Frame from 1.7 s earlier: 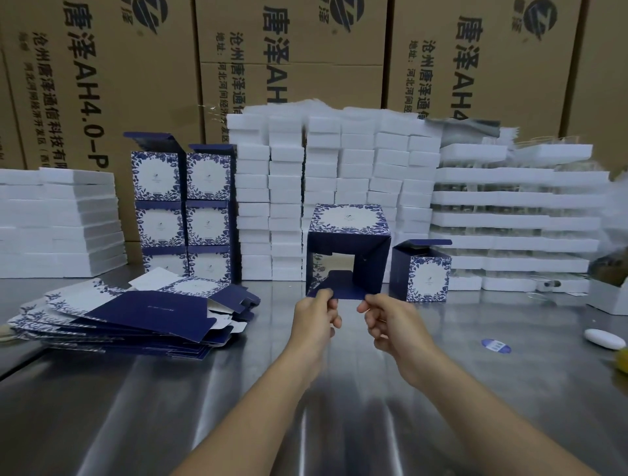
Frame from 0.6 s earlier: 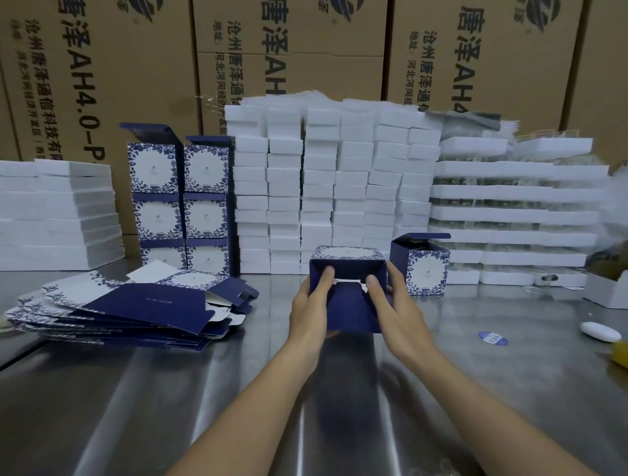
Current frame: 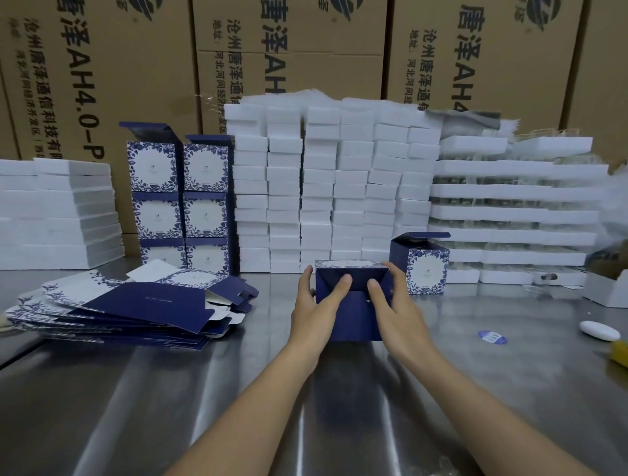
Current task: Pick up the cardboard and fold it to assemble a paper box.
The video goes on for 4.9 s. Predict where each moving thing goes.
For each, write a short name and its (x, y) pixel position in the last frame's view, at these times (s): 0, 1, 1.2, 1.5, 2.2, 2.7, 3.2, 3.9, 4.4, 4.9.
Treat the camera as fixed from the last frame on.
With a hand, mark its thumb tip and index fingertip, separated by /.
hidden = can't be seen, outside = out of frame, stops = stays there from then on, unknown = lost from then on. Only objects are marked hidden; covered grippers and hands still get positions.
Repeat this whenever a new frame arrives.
navy floral paper box: (353, 299) (345, 293) (344, 292) (346, 290) (349, 288) (341, 273) (340, 288) (365, 289) (414, 301) (399, 293)
left hand: (353, 275)/(319, 263) (337, 296)/(309, 254) (338, 297)/(308, 257) (340, 298)/(305, 254) (306, 254)/(322, 247) (320, 253)/(311, 249) (285, 269)/(290, 281) (325, 267)/(321, 285) (377, 286)/(377, 297) (345, 246)/(361, 264)
right hand: (372, 279)/(379, 262) (361, 298)/(383, 257) (359, 302)/(378, 265) (353, 307)/(357, 276) (390, 262)/(366, 276) (377, 294)/(374, 269) (394, 287)/(388, 289) (358, 301)/(350, 289) (359, 304)/(356, 292) (379, 273)/(369, 266)

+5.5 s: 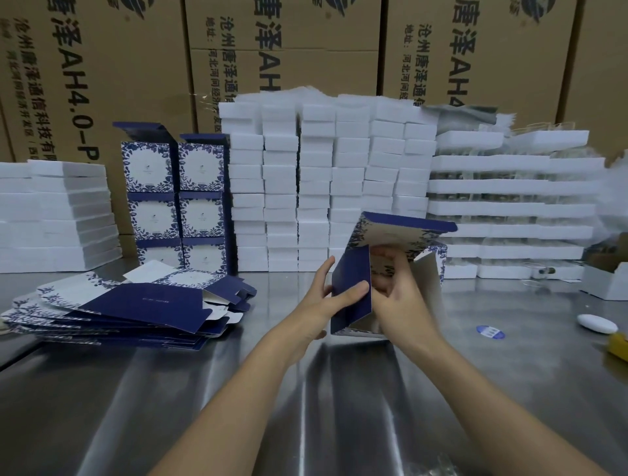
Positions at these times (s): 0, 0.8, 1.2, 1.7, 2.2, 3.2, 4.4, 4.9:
navy floral paper box: (381, 283) (322, 253) (312, 235) (359, 252) (377, 247) (365, 255) (361, 248) (352, 248)
left hand: (368, 275)/(339, 248) (313, 274)/(288, 276) (296, 256)/(325, 271) (337, 267)/(364, 313) (353, 278)/(371, 308) (336, 271)/(360, 301) (330, 272)/(348, 278) (330, 274)/(337, 272)
right hand: (362, 281)/(368, 251) (323, 307)/(325, 318) (322, 294)/(317, 328) (338, 283)/(339, 316) (349, 293)/(358, 311) (350, 293)/(354, 307) (359, 284)/(355, 304) (361, 281)/(360, 301)

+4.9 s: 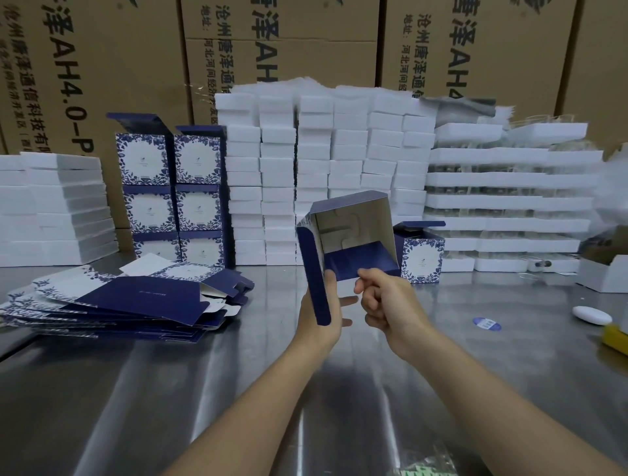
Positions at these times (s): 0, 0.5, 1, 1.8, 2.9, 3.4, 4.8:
navy floral paper box: (349, 240) (346, 243) (349, 244) (332, 247) (337, 288) (353, 280) (367, 230)
left hand: (327, 267)/(334, 264) (320, 263)/(319, 256) (314, 258)/(324, 255) (293, 246)/(310, 253) (339, 249)/(317, 249) (353, 258)/(317, 217) (334, 262)/(344, 282)
right hand: (358, 273)/(357, 292) (353, 270)/(351, 292) (361, 270)/(369, 289) (361, 288)/(368, 273) (355, 278)/(375, 309) (384, 288)/(396, 291) (369, 262)/(373, 287)

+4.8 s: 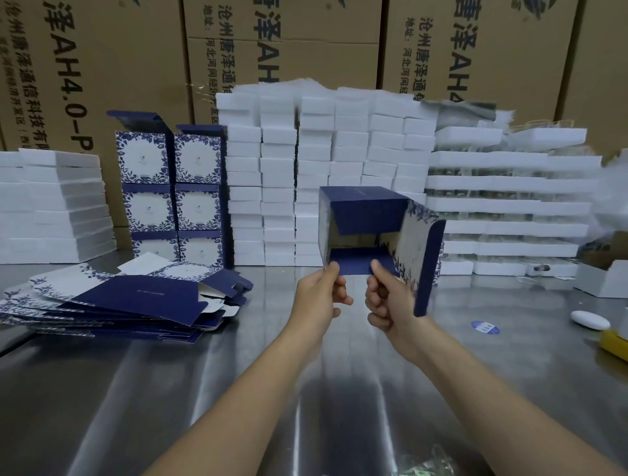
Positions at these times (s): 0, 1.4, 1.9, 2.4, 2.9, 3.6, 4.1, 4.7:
navy floral paper box: (367, 232) (375, 238) (363, 232) (379, 235) (362, 242) (342, 274) (343, 301) (341, 306)
left hand: (334, 264)/(344, 283) (343, 270)/(353, 290) (348, 276)/(348, 297) (346, 274)/(349, 300) (327, 268)/(331, 290) (294, 241)/(308, 237) (329, 266)/(318, 253) (347, 279)/(346, 278)
right hand: (369, 264)/(372, 289) (358, 269)/(362, 300) (361, 277)/(372, 297) (348, 274)/(365, 305) (331, 291)/(342, 316) (353, 280)/(367, 249) (360, 271)/(360, 264) (352, 282)/(350, 280)

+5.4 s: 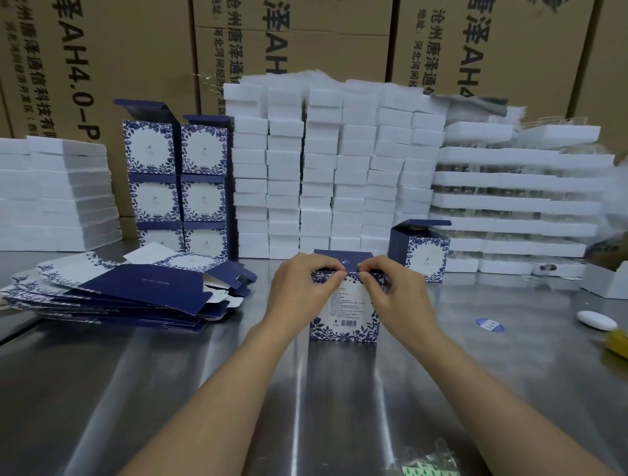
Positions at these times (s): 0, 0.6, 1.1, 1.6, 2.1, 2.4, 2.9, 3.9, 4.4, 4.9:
navy floral paper box: (344, 297) (344, 295) (342, 293) (340, 289) (349, 259) (347, 289) stops
left hand: (343, 271)/(344, 267) (327, 272)/(329, 267) (320, 270)/(322, 263) (320, 272)/(319, 257) (330, 266)/(320, 263) (328, 295)/(331, 252) (342, 286)/(341, 262) (339, 280)/(343, 278) (330, 275)/(333, 277) (337, 276)/(336, 268)
right hand: (362, 273)/(359, 272) (368, 274)/(367, 274) (372, 273)/(368, 269) (365, 277)/(367, 267) (365, 273)/(372, 268) (360, 302)/(365, 257) (355, 288)/(355, 266) (361, 281)/(360, 281) (369, 280)/(368, 281) (364, 278)/(362, 269)

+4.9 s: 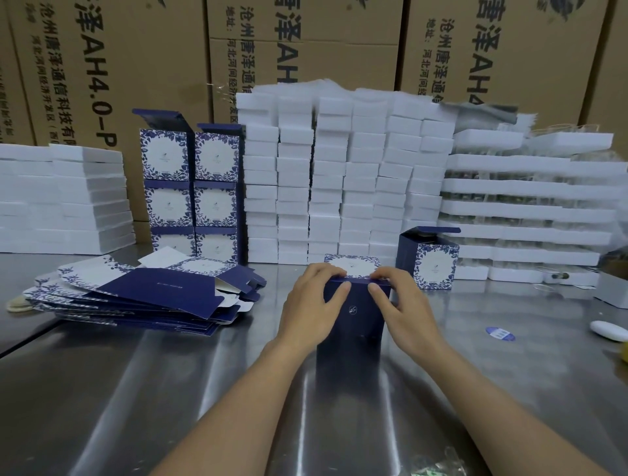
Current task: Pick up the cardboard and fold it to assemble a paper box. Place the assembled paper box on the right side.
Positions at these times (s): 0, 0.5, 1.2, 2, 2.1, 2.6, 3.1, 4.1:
navy floral paper box: (352, 294) (353, 295) (339, 285) (354, 279) (349, 278) (336, 301) (355, 274) (388, 255)
left hand: (346, 283)/(346, 274) (349, 286)/(348, 275) (310, 264)/(314, 243) (362, 279)/(359, 244) (366, 275)/(364, 240) (364, 280)/(367, 273) (349, 261)/(356, 252) (382, 264)/(385, 229)
right hand: (373, 285)/(371, 276) (369, 293)/(372, 279) (340, 319)/(348, 265) (349, 311)/(354, 258) (350, 304)/(359, 252) (352, 307)/(363, 269) (398, 318)/(406, 295) (421, 293)/(426, 275)

